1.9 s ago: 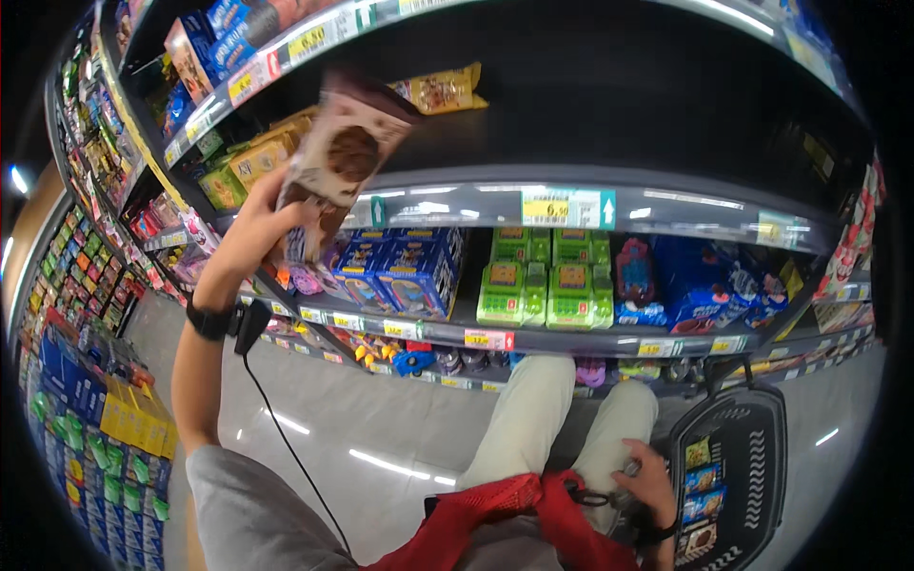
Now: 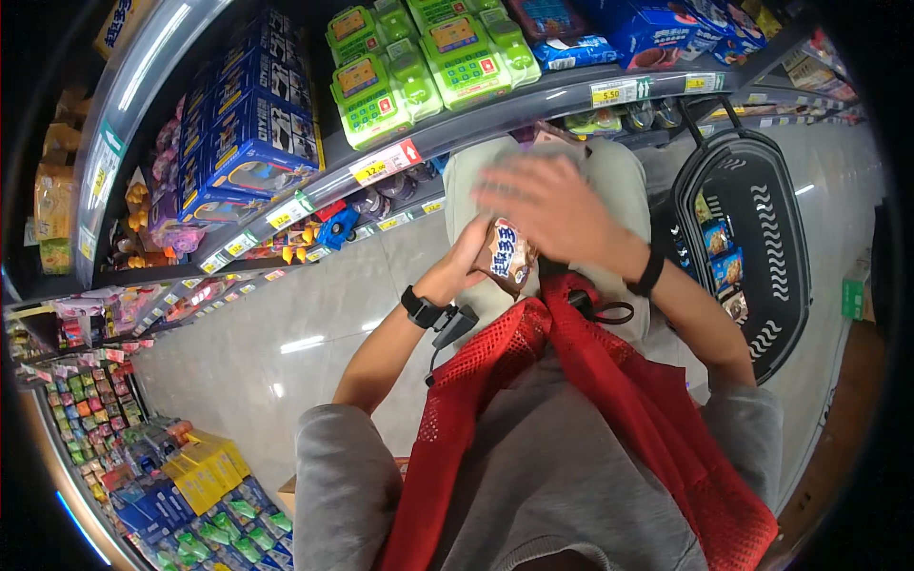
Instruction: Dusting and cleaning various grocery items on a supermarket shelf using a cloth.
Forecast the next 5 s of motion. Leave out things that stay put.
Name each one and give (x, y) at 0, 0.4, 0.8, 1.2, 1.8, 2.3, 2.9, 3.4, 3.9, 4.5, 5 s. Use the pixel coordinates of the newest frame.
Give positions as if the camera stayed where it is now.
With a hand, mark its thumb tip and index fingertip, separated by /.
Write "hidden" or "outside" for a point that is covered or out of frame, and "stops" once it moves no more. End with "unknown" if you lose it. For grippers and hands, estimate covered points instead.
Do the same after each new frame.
brown and cream cookie pack: (514, 236) (533, 184) (528, 178) (514, 235) (523, 215) (512, 201) (520, 186) (525, 221) (496, 261) (538, 217) (514, 239)
gray cleaning cloth: (511, 186) (505, 215) (494, 228) (507, 179) (508, 159) (536, 224) (475, 233) (585, 146) (514, 215) (492, 286) (590, 135)
left hand: (491, 215)/(520, 218) (476, 235)/(506, 221) (470, 215)/(508, 220) (483, 200)/(525, 213) (489, 199)/(531, 207) (482, 198)/(518, 205) (464, 203)/(500, 207) (482, 213)/(525, 216) (482, 206)/(522, 212) (492, 210)/(528, 218) (502, 217)/(534, 196)
right hand: (516, 228)/(480, 202) (507, 268)/(470, 239) (497, 289)/(460, 255) (525, 226)/(500, 180) (545, 185)/(525, 166) (570, 222)/(551, 230) (500, 280)/(464, 265) (587, 153)/(579, 136) (531, 262)/(504, 234) (512, 324)/(481, 308) (609, 162)/(577, 122)

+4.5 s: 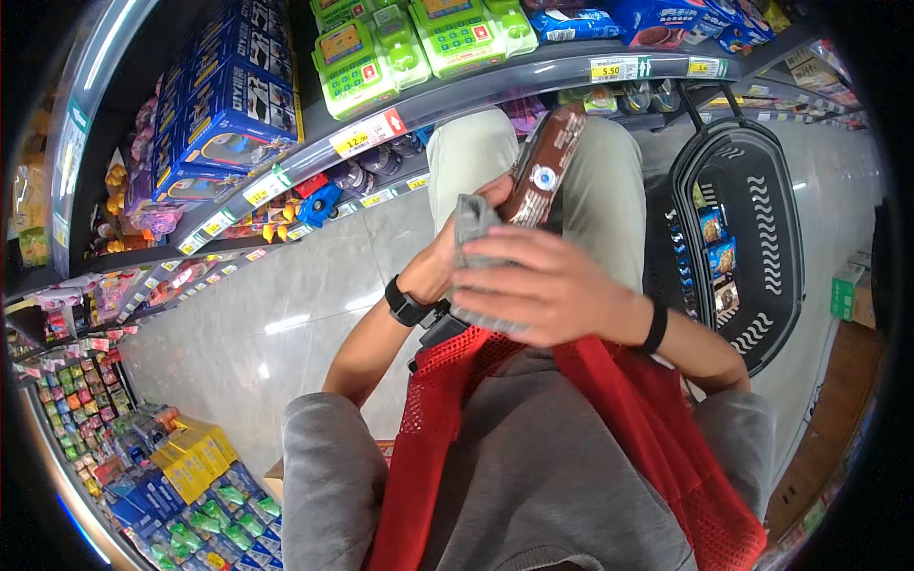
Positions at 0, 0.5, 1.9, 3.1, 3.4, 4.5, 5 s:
brown and cream cookie pack: (531, 193) (505, 215) (487, 220) (499, 204) (501, 193) (747, 232) (712, 308)
gray cleaning cloth: (483, 264) (591, 109) (503, 144) (512, 237) (490, 230) (750, 270) hidden
left hand: (483, 184)/(521, 193) (495, 190)/(529, 170) (448, 170)/(505, 178) (475, 182)/(518, 192) (477, 186)/(508, 177) (597, 214)/(600, 132) (542, 200)/(553, 167)
right hand: (503, 305)/(471, 287) (610, 138)/(578, 93) (501, 198)/(481, 160) (513, 237)/(493, 216) (504, 262)/(484, 240) (758, 237)/(744, 225) (722, 310)/(719, 308)

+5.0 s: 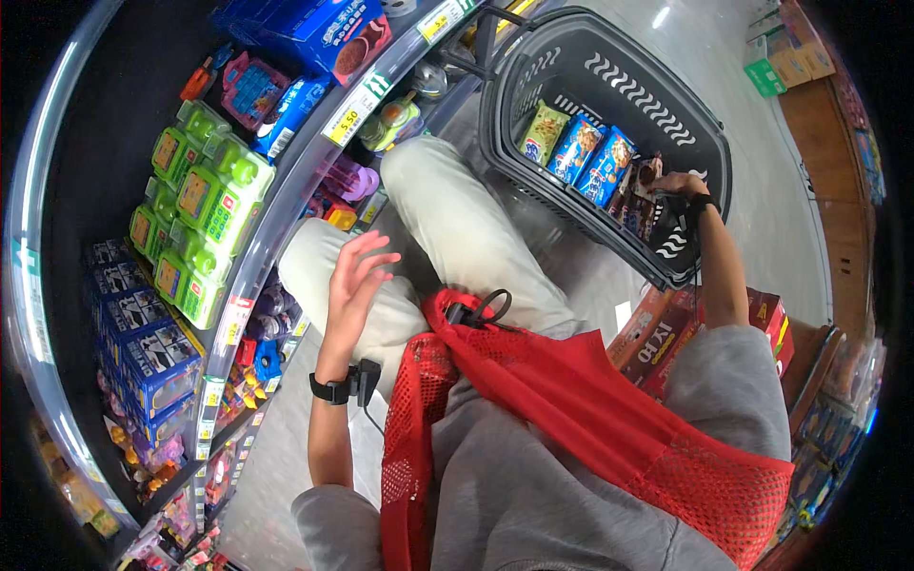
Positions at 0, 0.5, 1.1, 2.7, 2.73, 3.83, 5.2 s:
yellow cookie pack: hidden hidden hidden (281, 356) (299, 339) (359, 273) (362, 319)
gray cleaning cloth: hidden hidden (476, 143) (455, 138) (458, 139) (420, 169) (346, 293)
left hand: (382, 271)/(375, 233) (371, 272)/(366, 237) (41, 384)/(30, 341) (282, 372)/(275, 340) (296, 353)/(294, 319) (328, 276)/(376, 248) (324, 282)/(369, 276)
right hand: (655, 189)/(652, 188) (652, 178)/(659, 176) (509, 151)/(471, 117) (457, 127)/(425, 117) (458, 128)/(430, 120) (416, 126)/(403, 134) (386, 281)/(325, 270)

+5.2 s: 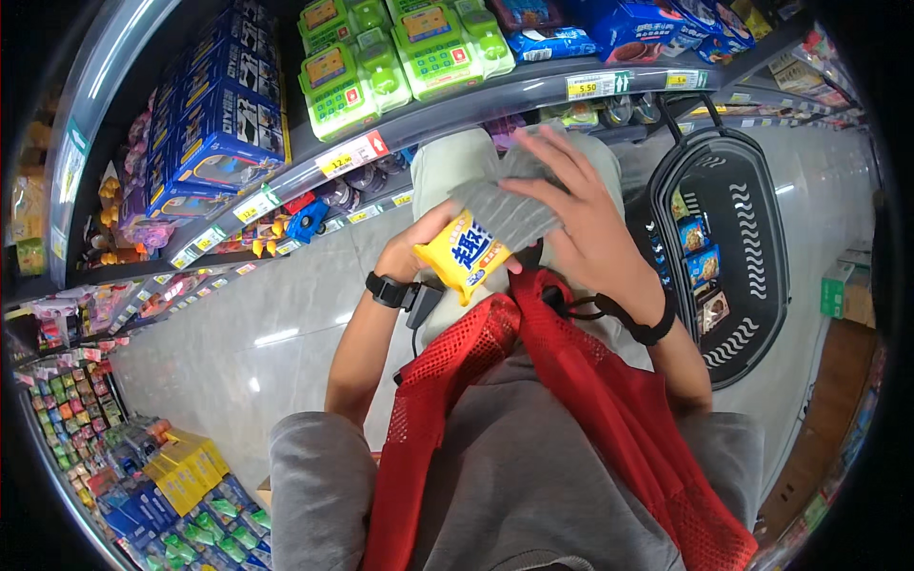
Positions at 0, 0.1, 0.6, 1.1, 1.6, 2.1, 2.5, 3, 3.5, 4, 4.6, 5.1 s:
yellow cookie pack: (476, 243) (484, 235) (462, 245) (506, 225) (487, 229) (517, 194) (503, 204) (500, 228) (501, 200) (498, 227) (510, 239) (475, 193)
gray cleaning cloth: (511, 208) (509, 200) (543, 187) (611, 153) (545, 184) (450, 252) (474, 218) (546, 148) (565, 132) (530, 108) (566, 104) (453, 250)
left hand: (466, 188)/(510, 213) (469, 193)/(516, 217) (466, 186)/(511, 221) (485, 189)/(530, 218) (476, 180)/(523, 222) (458, 183)/(489, 200) (472, 197)/(497, 215) (472, 200)/(502, 217) (499, 219)/(511, 179) (468, 174)/(519, 191) (480, 194)/(544, 217) (438, 177)/(492, 172)
right hand: (549, 225)/(516, 177) (542, 225)/(506, 185) (596, 144)/(561, 130) (642, 138)/(652, 119) (551, 240)/(548, 173) (457, 302)/(424, 246) (478, 241)/(464, 176) (554, 141)/(546, 117) (566, 172)/(568, 114) (549, 152)/(529, 96) (584, 140)/(564, 95) (479, 278)/(434, 243)

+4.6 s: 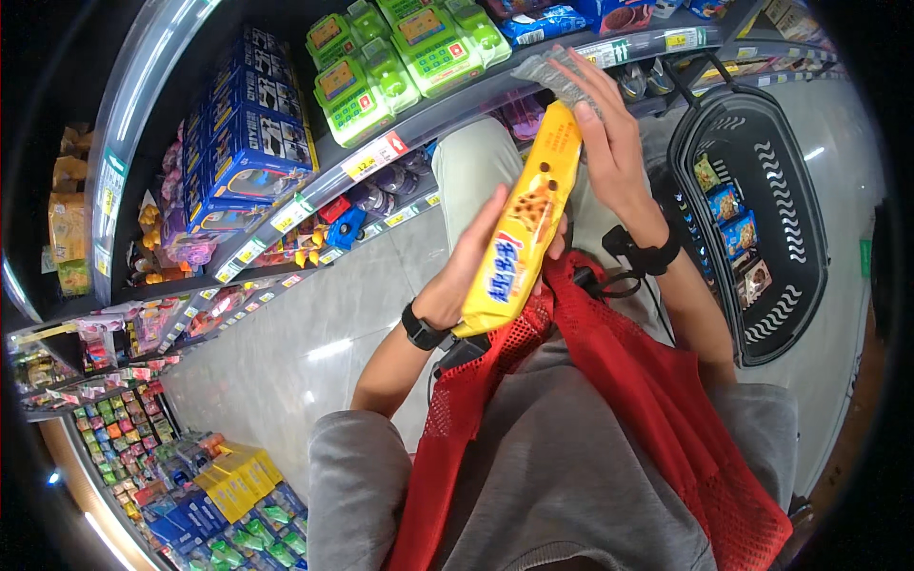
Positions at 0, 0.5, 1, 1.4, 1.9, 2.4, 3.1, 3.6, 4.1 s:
yellow cookie pack: (527, 217) (494, 175) (485, 164) (489, 185) (493, 169) (451, 176) (510, 208) (524, 188) (715, 157)
gray cleaning cloth: (554, 77) (468, 231) (464, 278) (485, 187) (479, 187) (530, 111) (525, 104) (559, 78) (629, 221)
left hand: (491, 177)/(559, 192) (452, 167)/(505, 158) (439, 142)/(499, 127) (420, 174)/(481, 156) (415, 185)/(477, 156) (432, 171)/(469, 131) (478, 181)/(501, 153) (454, 188)/(493, 175) (614, 220)/(586, 92)
right hand: (578, 108)/(551, 69) (499, 257)/(447, 225) (478, 319)/(453, 297) (501, 189)/(458, 159) (507, 212)/(459, 185) (542, 98)/(519, 95) (556, 132)/(514, 114) (588, 91)/(567, 59) (592, 221)/(617, 148)

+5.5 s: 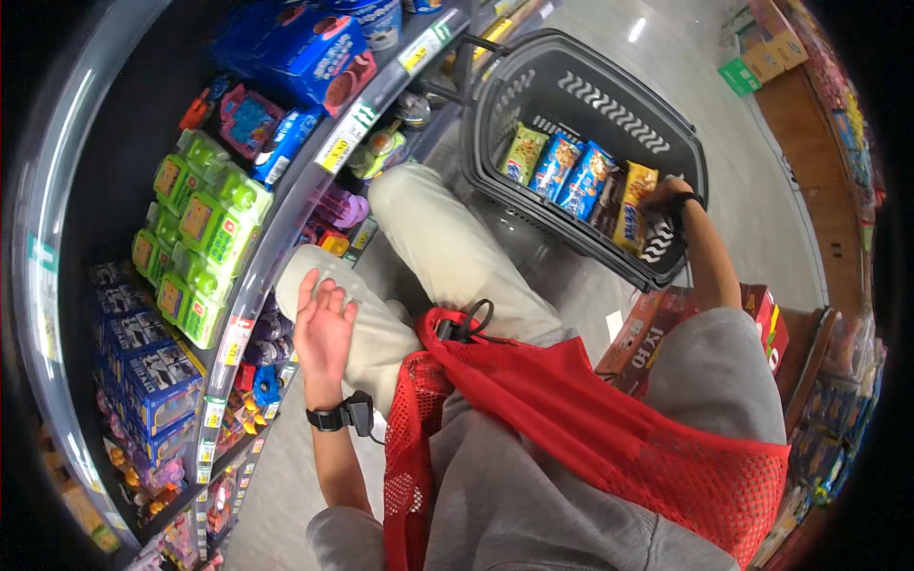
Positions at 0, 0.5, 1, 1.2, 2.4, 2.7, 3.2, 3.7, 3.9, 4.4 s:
yellow cookie pack: (634, 207) (635, 190) (664, 194) (633, 209) (640, 214) stops
gray cleaning cloth: (657, 211) hidden hidden hidden (401, 270) hidden hidden (53, 411) (56, 402) hidden
left hand: (307, 307)/(311, 270) (334, 282)/(338, 255) (302, 341)/(302, 316) (297, 358)/(295, 332) (401, 318)/(380, 265) (336, 305)/(337, 269) (328, 305)/(328, 273) stops
right hand: (633, 203)/(647, 199) (452, 317)/(452, 293) (645, 205)/(643, 194) (594, 169)/(598, 167) (427, 226)/(381, 210) unknown

